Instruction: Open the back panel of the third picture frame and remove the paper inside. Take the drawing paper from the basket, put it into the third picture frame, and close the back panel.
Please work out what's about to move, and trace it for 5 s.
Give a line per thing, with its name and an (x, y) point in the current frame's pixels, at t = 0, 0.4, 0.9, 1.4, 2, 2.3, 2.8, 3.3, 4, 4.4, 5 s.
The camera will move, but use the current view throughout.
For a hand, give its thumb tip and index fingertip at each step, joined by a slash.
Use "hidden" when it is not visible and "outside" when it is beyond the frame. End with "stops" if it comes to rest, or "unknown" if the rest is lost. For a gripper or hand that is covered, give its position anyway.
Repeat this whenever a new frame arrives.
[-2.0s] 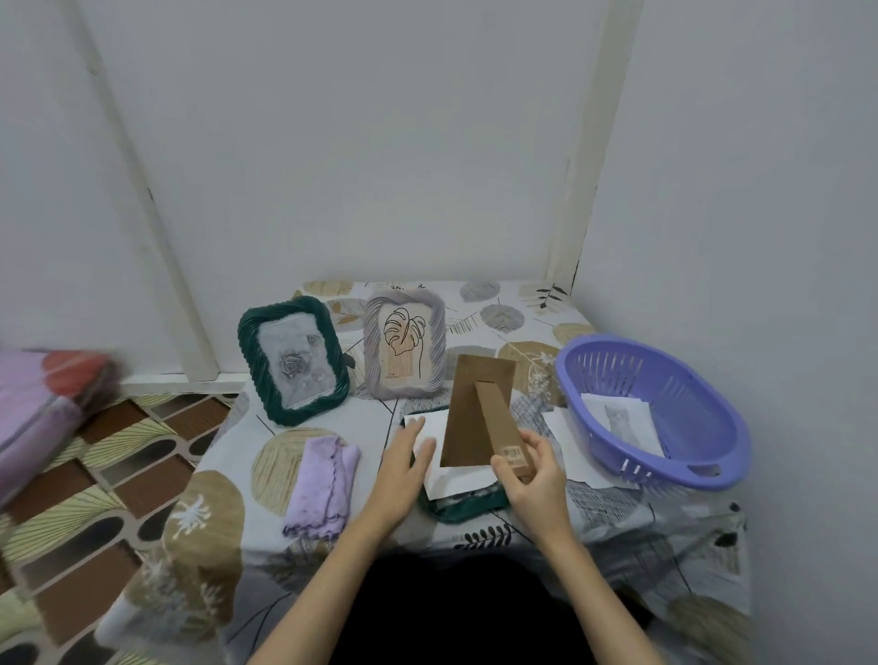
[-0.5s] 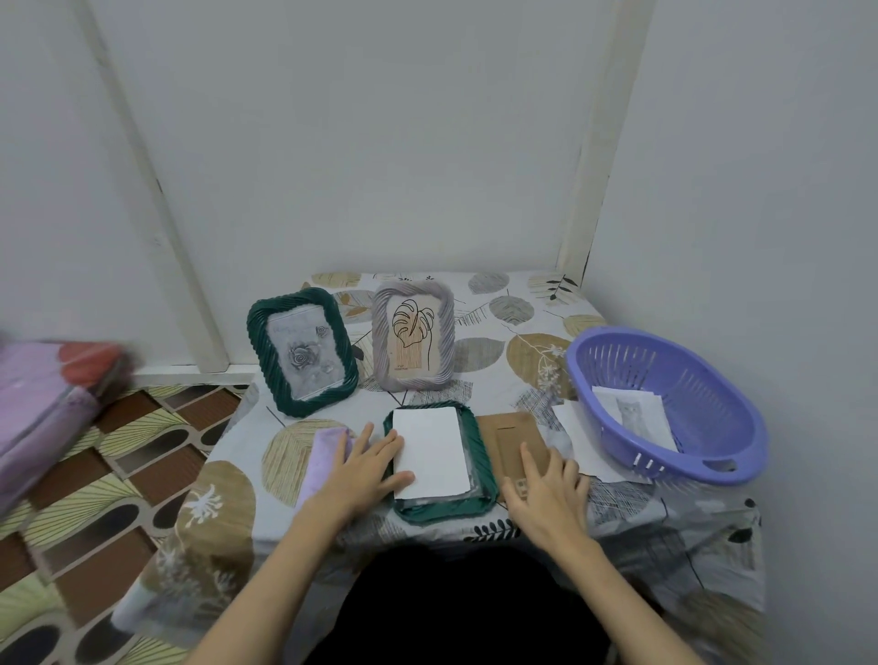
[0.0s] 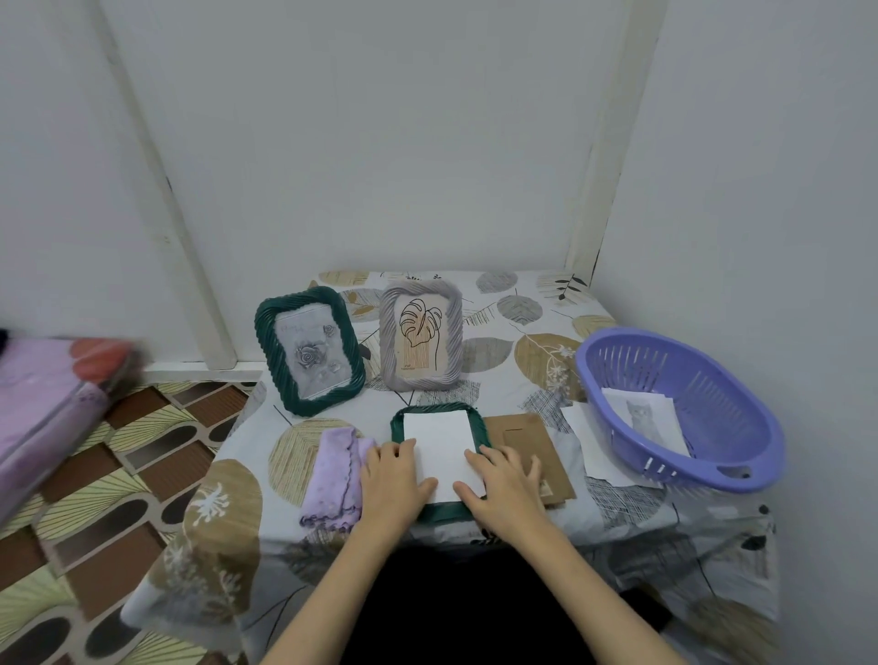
white paper sheet: (443, 455) (447, 454) (444, 454) (534, 405) (613, 437) (607, 445) (601, 451) stops
paper with gray drawing: (645, 421) (645, 421) (645, 421) (645, 421) (645, 421) (645, 421) (644, 419) (664, 406) (530, 386) (444, 412) (448, 460)
purple plastic basket: (679, 409) (679, 409) (679, 409) (679, 409) (709, 388) (690, 396) (678, 402) stops
left hand: (433, 471)/(410, 433) (426, 466)/(413, 434) (413, 459)/(409, 460) (496, 413)/(510, 391) (600, 452)/(576, 406) (585, 407)/(585, 413) (620, 411)/(607, 383) (622, 413)/(605, 382) (511, 388)/(507, 366) (419, 433)/(406, 393) (418, 471)/(409, 441)
right hand: (453, 476)/(464, 449) (463, 475)/(472, 447) (457, 479)/(465, 451) (618, 429)/(617, 393) (673, 392)/(659, 375) (639, 421)/(629, 401) (655, 447)/(691, 418) (704, 412)/(702, 423) (540, 385)/(526, 369) (472, 435)/(470, 398) (472, 463)/(475, 434)

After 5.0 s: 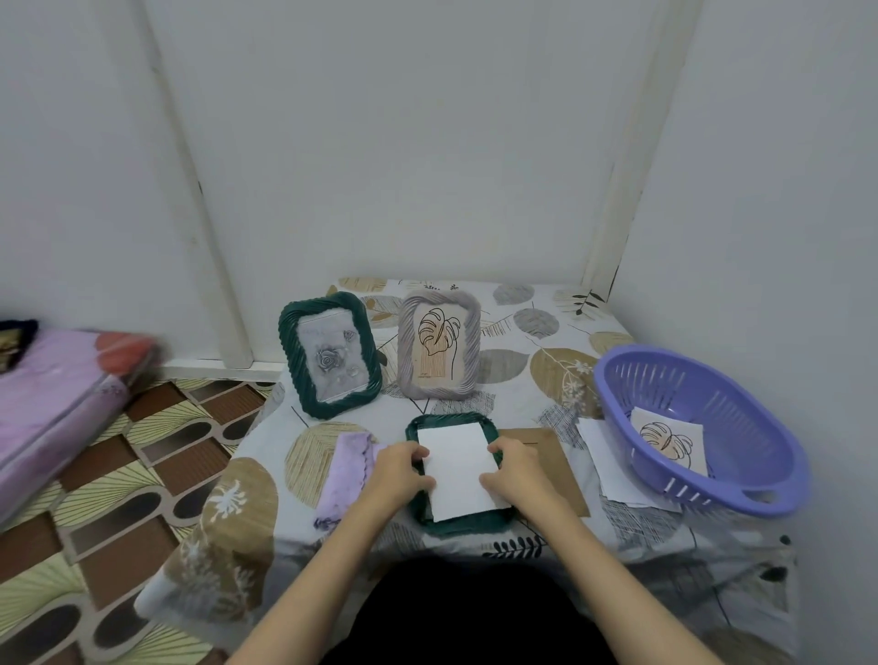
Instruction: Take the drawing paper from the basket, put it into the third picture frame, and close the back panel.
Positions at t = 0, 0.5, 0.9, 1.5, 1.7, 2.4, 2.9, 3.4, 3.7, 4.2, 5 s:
left hand: (432, 480)/(424, 449) (430, 468)/(421, 442) (425, 465)/(415, 439) (424, 474)/(416, 440) (425, 476)/(417, 440) (427, 473)/(424, 452) (449, 484)/(428, 442) (453, 482)/(431, 439) (454, 500)/(430, 439) (451, 501)/(430, 439) (441, 511)/(426, 451)
right hand: (486, 474)/(490, 446) (493, 475)/(502, 453) (490, 480)/(495, 454) (494, 484)/(494, 464) (496, 487)/(493, 464) (463, 474)/(466, 450) (461, 472)/(471, 444) (457, 474)/(466, 445) (460, 471)/(466, 444) (482, 491)/(473, 447) (487, 490)/(478, 446)

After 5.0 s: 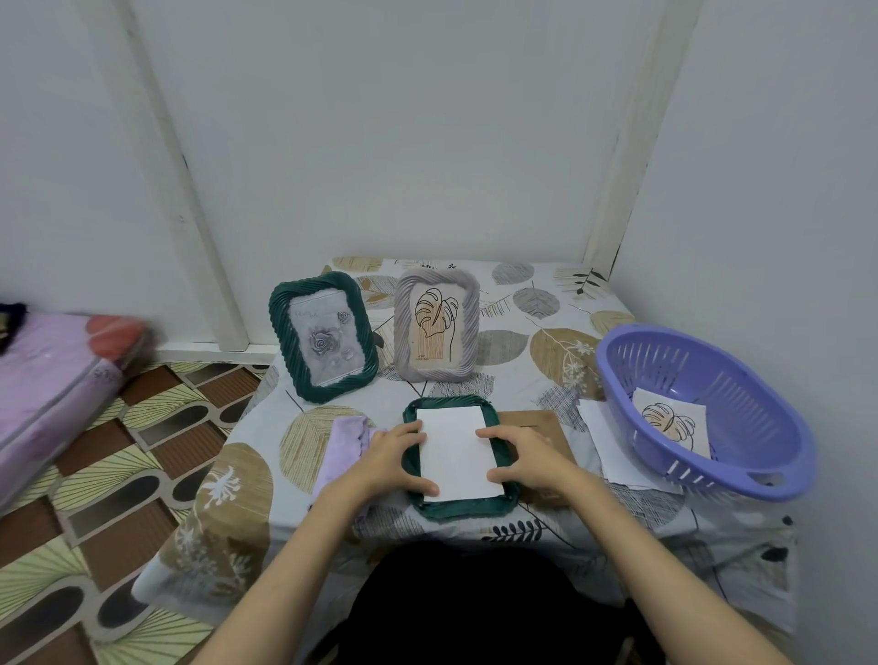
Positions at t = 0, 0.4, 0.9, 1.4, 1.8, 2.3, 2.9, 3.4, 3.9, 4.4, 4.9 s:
brown cardboard back panel: (540, 450) (540, 450) (537, 450) (456, 444) (455, 451) stops
paper with gray drawing: (457, 454) (431, 456) (431, 456) (431, 456) (431, 456) (431, 456) hidden hidden hidden hidden hidden
left hand: (440, 495)/(424, 434) (439, 490)/(426, 432) (439, 489)/(426, 430) (440, 488)/(426, 427) (441, 488)/(427, 426) (444, 494)/(429, 427) (421, 466)/(420, 430) (432, 484)/(423, 430) (459, 481)/(428, 429) (458, 485)/(448, 432) (459, 485)/(450, 432)
right hand: (486, 474)/(477, 429) (507, 435)/(513, 406) (523, 441)/(553, 430) (447, 432)/(461, 411) (447, 435)/(466, 415) (444, 439)/(464, 421) (436, 441)/(461, 429) (498, 461)/(470, 420) (491, 472)/(471, 431) (501, 479)/(501, 462) (504, 494)/(505, 489)

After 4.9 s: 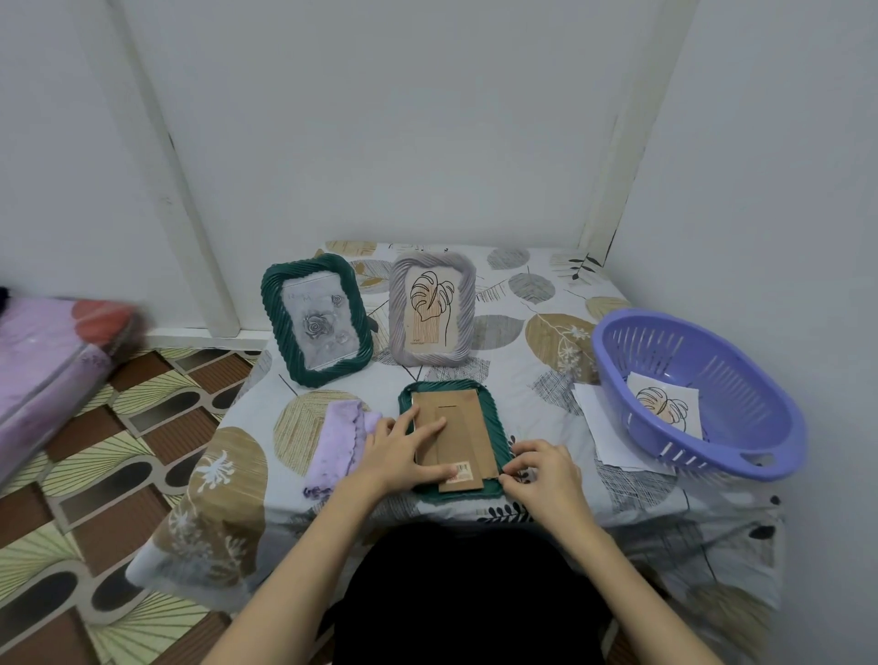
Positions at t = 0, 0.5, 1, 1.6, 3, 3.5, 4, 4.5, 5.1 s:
left hand: (455, 467)/(445, 416) (458, 471)/(445, 417) (455, 467)/(446, 415) (455, 468)/(445, 417) (437, 493)/(406, 470) (439, 494)/(410, 484) (453, 482)/(421, 429) (445, 421)/(434, 401) (444, 419)/(438, 400)
right hand: (500, 476)/(500, 472) (493, 477)/(495, 469) (495, 482)/(485, 467) (493, 480)/(484, 469) (449, 469)/(454, 438) (449, 467)/(454, 438) (448, 468)/(453, 438) (466, 442)/(473, 415) (471, 398)/(474, 377)

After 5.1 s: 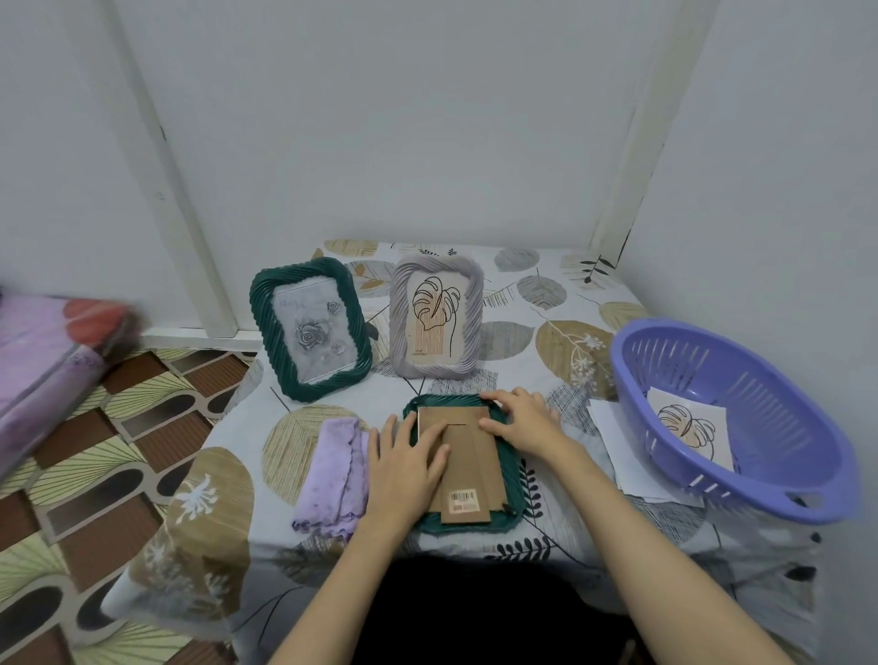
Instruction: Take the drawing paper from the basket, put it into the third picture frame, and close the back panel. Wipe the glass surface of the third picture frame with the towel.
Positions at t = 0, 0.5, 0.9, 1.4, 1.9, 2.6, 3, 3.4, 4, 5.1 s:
green picture frame: (461, 463) (461, 463) (461, 463) (461, 463) (461, 463) (461, 463) (459, 464) (488, 410) (477, 455) (474, 486)
brown cardboard back panel: (460, 461) (460, 461) (460, 461) (460, 461) (460, 461) (460, 461) (458, 461) (489, 398) hidden hidden
paper with gray drawing: hidden hidden hidden hidden hidden hidden hidden hidden (477, 449) (464, 465)
lilac folded towel: (332, 477) (332, 477) (332, 477) (332, 477) (332, 477) (332, 477) (332, 477) (332, 477) (332, 477) (416, 457)
left hand: (448, 441)/(442, 418) (443, 439)/(427, 415) (444, 440)/(436, 413) (444, 441)/(436, 414) (433, 418)/(415, 395) (437, 416)/(412, 390) (426, 422)/(407, 409) (397, 374)/(444, 377) (449, 460)/(417, 424) (426, 438)/(413, 414)
right hand: (478, 416)/(481, 392) (483, 421)/(490, 420) (478, 421)/(483, 388) (478, 421)/(485, 390) (479, 428)/(483, 412) (479, 427)/(483, 411) (471, 434)/(477, 409) (474, 435)/(463, 382) (518, 471)/(526, 435) (468, 437)/(480, 393)

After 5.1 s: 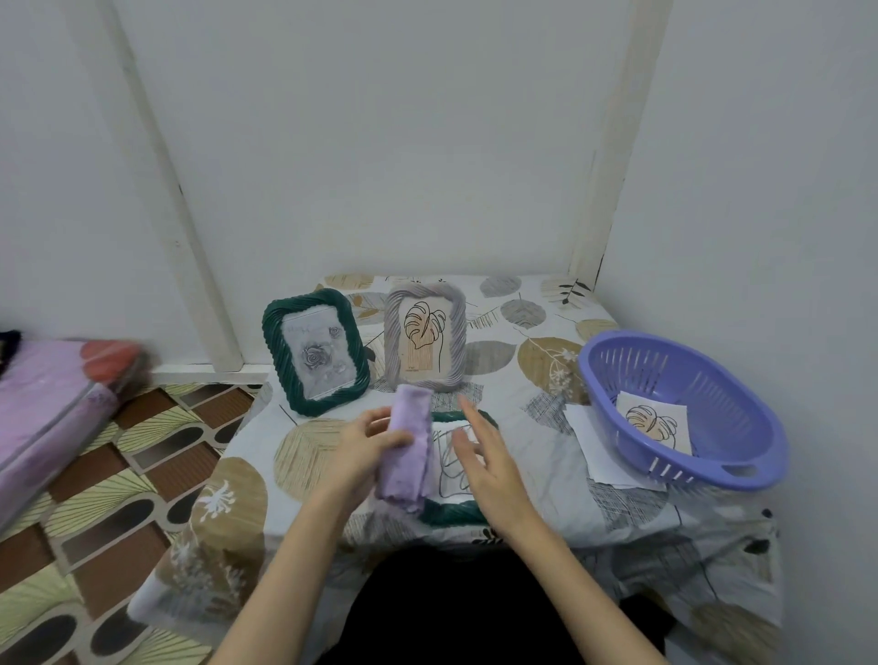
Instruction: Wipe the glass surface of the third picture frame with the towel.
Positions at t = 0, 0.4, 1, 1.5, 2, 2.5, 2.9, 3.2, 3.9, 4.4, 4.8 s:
lilac folded towel: (406, 447) (497, 427) (458, 439) (449, 452) (466, 444) (469, 435) (449, 453) (454, 433) (470, 473) (468, 477) (479, 472)
left hand: (415, 434)/(405, 416) (414, 422)/(424, 426) (426, 455)/(419, 420) (434, 492)/(417, 422) (438, 507)/(417, 425) (435, 504)/(415, 424) (436, 504)/(416, 425) (436, 505)/(416, 425) (431, 501)/(416, 423) (451, 527)/(422, 437) (448, 532)/(423, 440)
right hand: (448, 426)/(458, 391) (483, 433)/(500, 391) (441, 443)/(445, 433) (438, 464)/(434, 447) (462, 461)/(454, 445) (459, 439)/(454, 422) (447, 456)/(448, 441) (445, 431)/(450, 415) (462, 473)/(462, 467) (458, 467)/(460, 461) (471, 466)/(471, 461)

